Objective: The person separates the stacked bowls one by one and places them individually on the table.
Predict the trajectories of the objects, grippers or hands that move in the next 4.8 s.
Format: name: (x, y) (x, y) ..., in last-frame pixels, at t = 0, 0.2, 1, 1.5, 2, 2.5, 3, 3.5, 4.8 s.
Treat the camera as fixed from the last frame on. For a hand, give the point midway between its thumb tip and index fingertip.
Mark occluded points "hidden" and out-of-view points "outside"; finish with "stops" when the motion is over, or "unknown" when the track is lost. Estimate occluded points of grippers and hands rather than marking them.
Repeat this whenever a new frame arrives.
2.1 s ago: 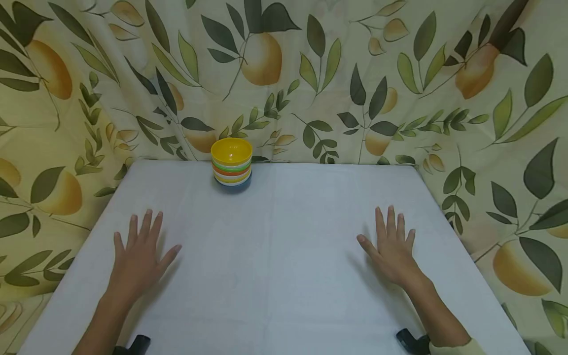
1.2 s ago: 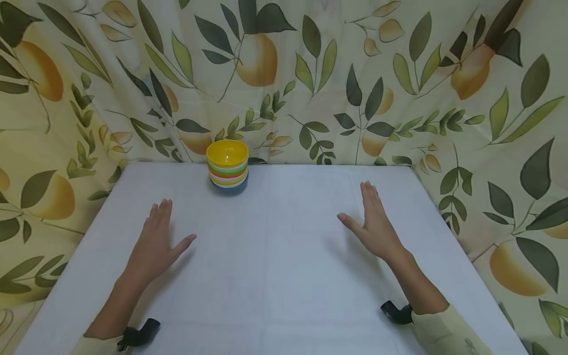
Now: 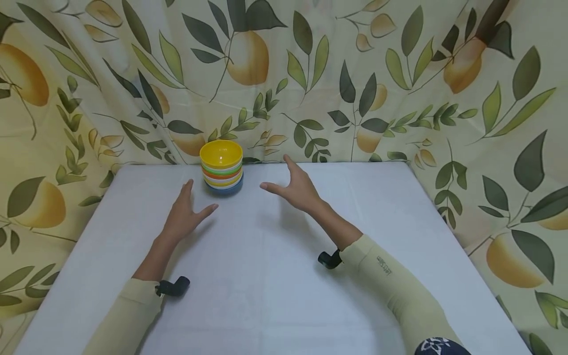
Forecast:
yellow plastic bowl: (221, 154) (221, 154) (221, 154) (221, 154) (220, 154) (220, 154) (221, 152) (224, 147) (260, 146)
left hand: (213, 193) (214, 188) (219, 180) (223, 180) (230, 180) stops
right hand: (285, 168) (278, 165) (250, 152) (241, 150) (236, 154) (234, 155) (235, 151) (237, 146) (272, 145)

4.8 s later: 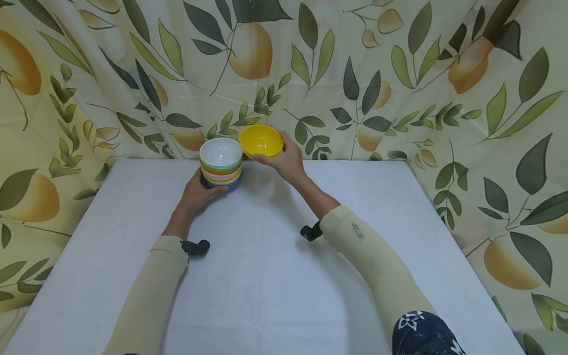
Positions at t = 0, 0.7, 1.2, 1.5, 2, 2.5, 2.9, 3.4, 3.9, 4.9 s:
yellow plastic bowl: (261, 142) (268, 159) (268, 166) (266, 168) (265, 172) stops
right hand: (273, 142) (281, 158) (282, 165) (281, 168) (277, 173) (278, 176) (279, 176) (276, 161) (257, 154) (236, 154)

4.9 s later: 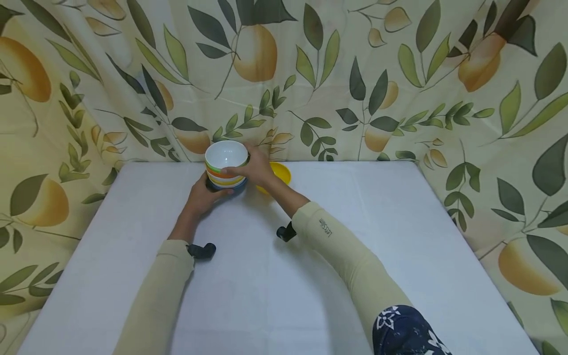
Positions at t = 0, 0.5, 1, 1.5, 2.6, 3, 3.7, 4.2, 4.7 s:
white plastic bowl: (226, 155) (226, 154) (227, 152) (231, 149) (266, 153) (273, 154) (292, 157) (302, 158) (310, 163)
right hand: (241, 156) (240, 155) (240, 153) (244, 150) (279, 153) (286, 155) (305, 159) (317, 159) (321, 164)

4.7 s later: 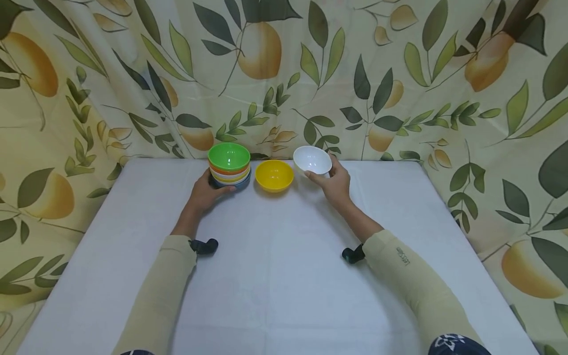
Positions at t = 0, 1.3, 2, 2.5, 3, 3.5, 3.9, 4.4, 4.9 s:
white plastic bowl: (312, 162) (315, 174) stops
right hand: (324, 163) (327, 176) (328, 179) (332, 176) (326, 168) (301, 160) (283, 157) (271, 151) (259, 150)

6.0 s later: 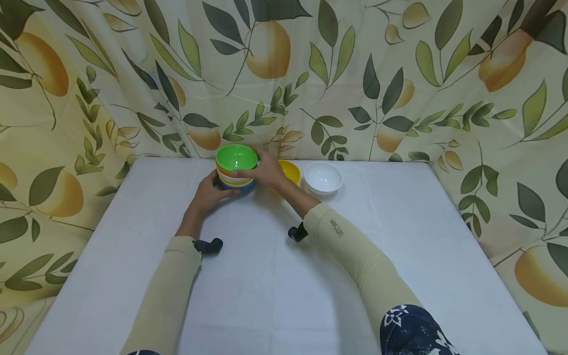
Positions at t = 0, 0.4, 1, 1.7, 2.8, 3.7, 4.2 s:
green plastic bowl: (236, 159) (238, 158) (240, 154) (248, 147) (268, 147) (287, 151) (297, 152)
right hand: (249, 159) (251, 159) (253, 154) (262, 146) (283, 147) (300, 152) (309, 153)

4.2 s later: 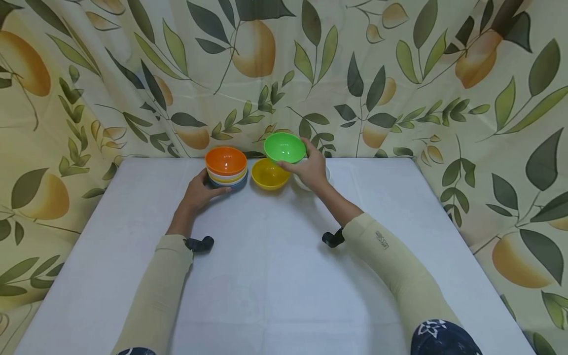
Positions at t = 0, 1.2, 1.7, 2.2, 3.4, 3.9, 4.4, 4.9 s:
green plastic bowl: (285, 149) (307, 152) (316, 155) (326, 154) (349, 162) (351, 166) (352, 172) (353, 175)
right hand: (297, 150) (320, 153) (328, 156) (337, 156) (360, 164) (363, 168) (365, 172) (367, 176)

